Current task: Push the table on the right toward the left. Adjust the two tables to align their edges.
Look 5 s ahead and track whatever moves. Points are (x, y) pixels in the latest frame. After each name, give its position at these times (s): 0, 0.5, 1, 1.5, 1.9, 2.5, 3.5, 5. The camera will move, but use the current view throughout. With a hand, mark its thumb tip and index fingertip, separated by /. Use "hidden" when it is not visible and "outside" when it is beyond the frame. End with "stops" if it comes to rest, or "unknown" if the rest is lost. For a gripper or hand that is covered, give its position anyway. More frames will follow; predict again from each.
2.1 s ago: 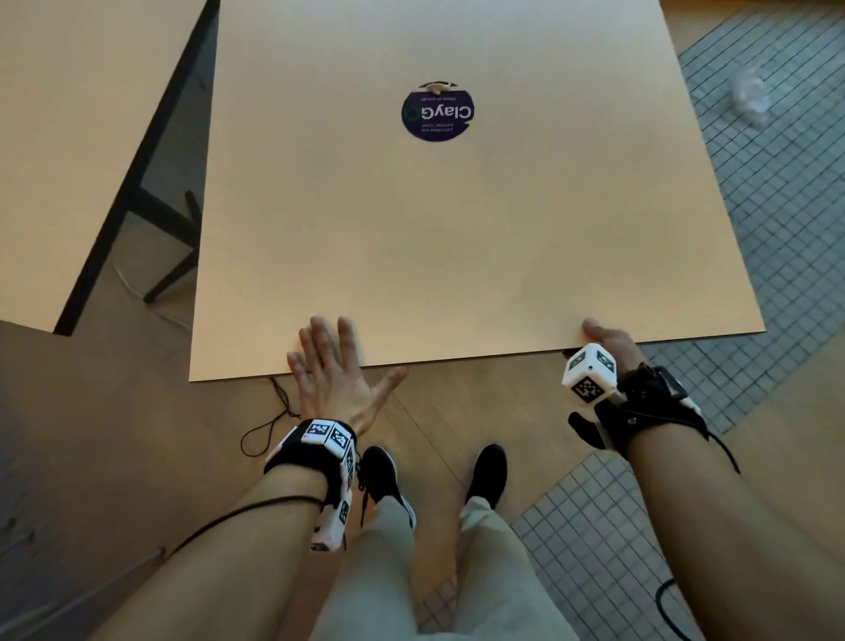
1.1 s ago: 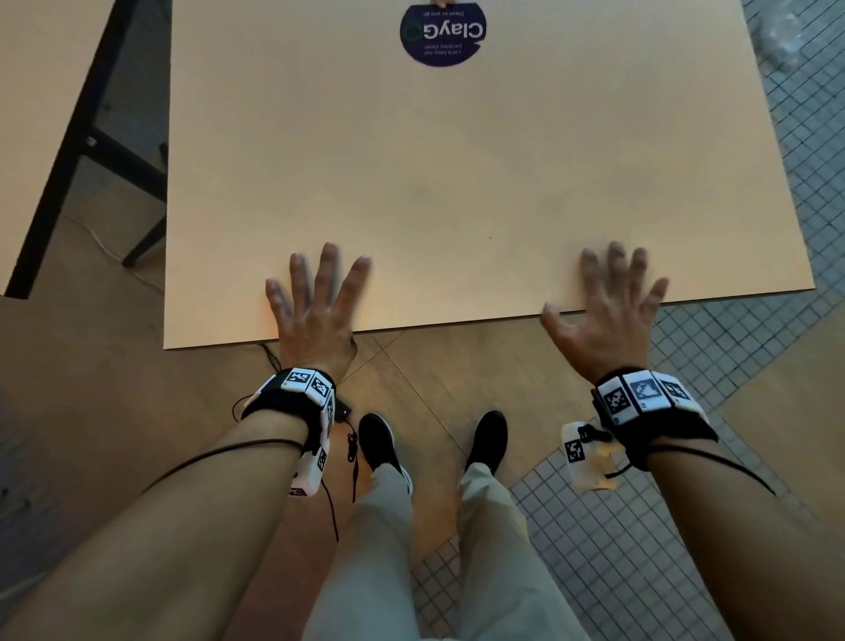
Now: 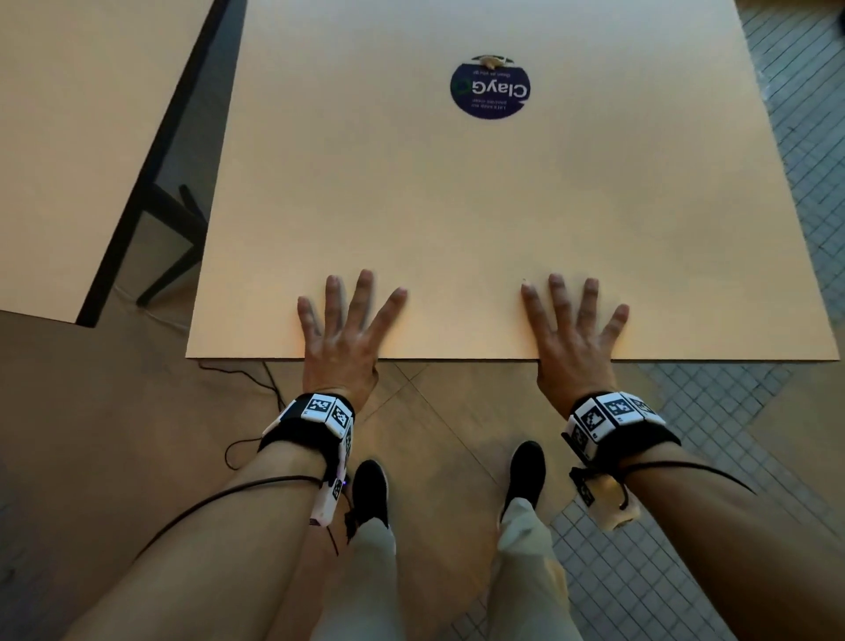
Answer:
square beige table with round purple sticker: (491, 106) (454, 113) (449, 105) (452, 109) (437, 118) (420, 107) (414, 100) (316, 79)
left hand: (343, 360)/(399, 289) (294, 354)/(352, 290) (322, 361)/(283, 294) (234, 294)/(246, 336) (232, 299)/(246, 326) (218, 294)/(230, 315) (217, 290)/(229, 312) (39, 336)/(31, 250)
right hand: (566, 361)/(530, 290) (519, 384)/(489, 305) (509, 390)/(476, 306) (485, 385)/(452, 308) (485, 390)/(449, 310) (466, 390)/(433, 307) (456, 386)/(426, 304) (204, 331)/(162, 266)

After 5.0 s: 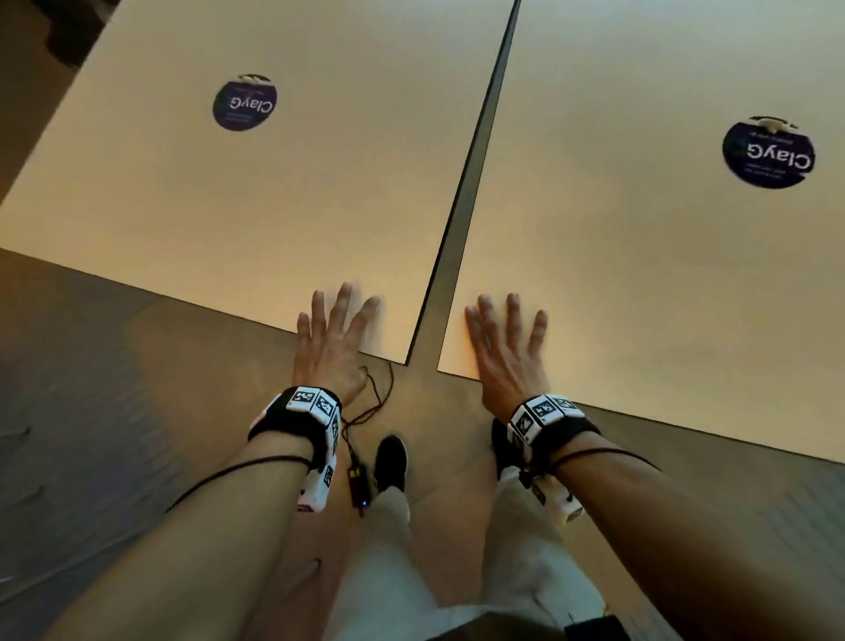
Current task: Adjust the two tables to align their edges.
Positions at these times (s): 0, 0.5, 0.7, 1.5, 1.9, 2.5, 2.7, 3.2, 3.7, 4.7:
square beige table with round purple sticker: (739, 165) (715, 227) (696, 250) (672, 255) (674, 261) (674, 260) (671, 265) (667, 264) (663, 269) (663, 262)
left hand: (356, 369)/(369, 293) (336, 345)/(391, 290) (338, 342)/(390, 291) (348, 339)/(396, 284) (349, 341)/(397, 289) (338, 340)/(399, 295) (334, 341)/(398, 297) (414, 369)/(403, 295) stops
right hand: (510, 380)/(474, 314) (491, 376)/(469, 305) (488, 372)/(465, 302) (469, 374)/(440, 308) (465, 377)/(441, 306) (460, 372)/(440, 304) (461, 372)/(441, 302) (441, 370)/(440, 304) (433, 366)/(442, 302) (440, 368)/(441, 301)

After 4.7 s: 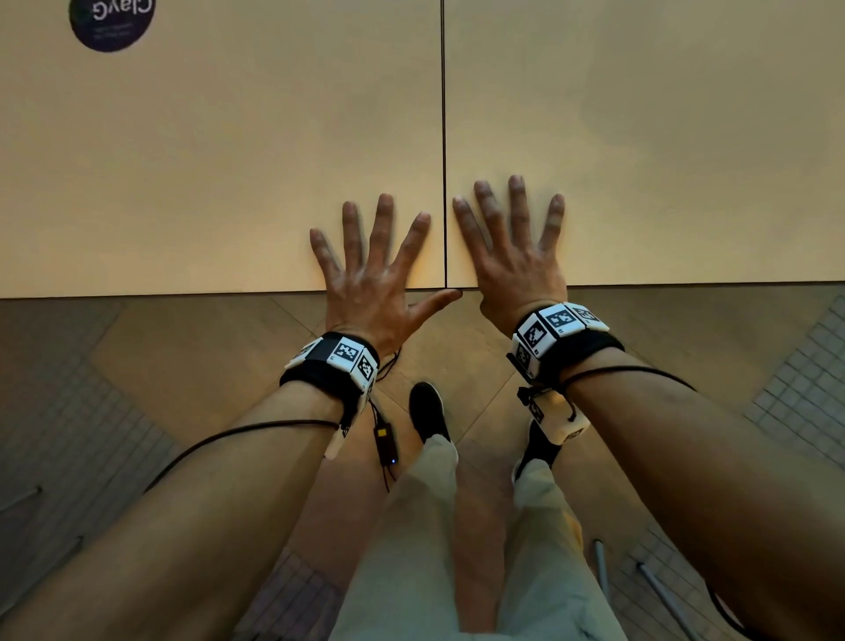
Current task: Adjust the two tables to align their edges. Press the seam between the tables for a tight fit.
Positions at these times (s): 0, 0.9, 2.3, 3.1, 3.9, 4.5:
square beige table with round purple sticker: (687, 95) outside outside outside outside outside
left hand: (455, 291)/(420, 213) (429, 182)/(396, 94) outside outside outside outside
right hand: (480, 287)/(463, 203) (459, 241)/(463, 142) outside outside outside outside

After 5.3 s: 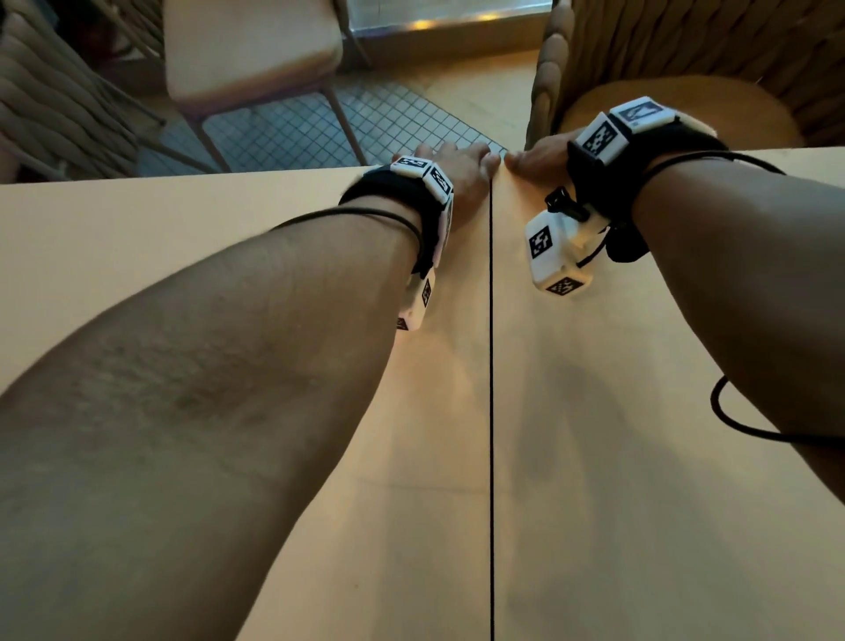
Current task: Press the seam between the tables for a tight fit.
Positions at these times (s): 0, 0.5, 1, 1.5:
square beige table with round purple sticker: (706, 423) (757, 456) (791, 471) (791, 471)
left hand: (492, 161)/(480, 164) (490, 159)/(489, 151) (488, 211)/(473, 155) (490, 216)/(472, 158)
right hand: (519, 147)/(544, 156) (499, 179)/(518, 158) (499, 225)/(520, 165) (498, 232)/(514, 171)

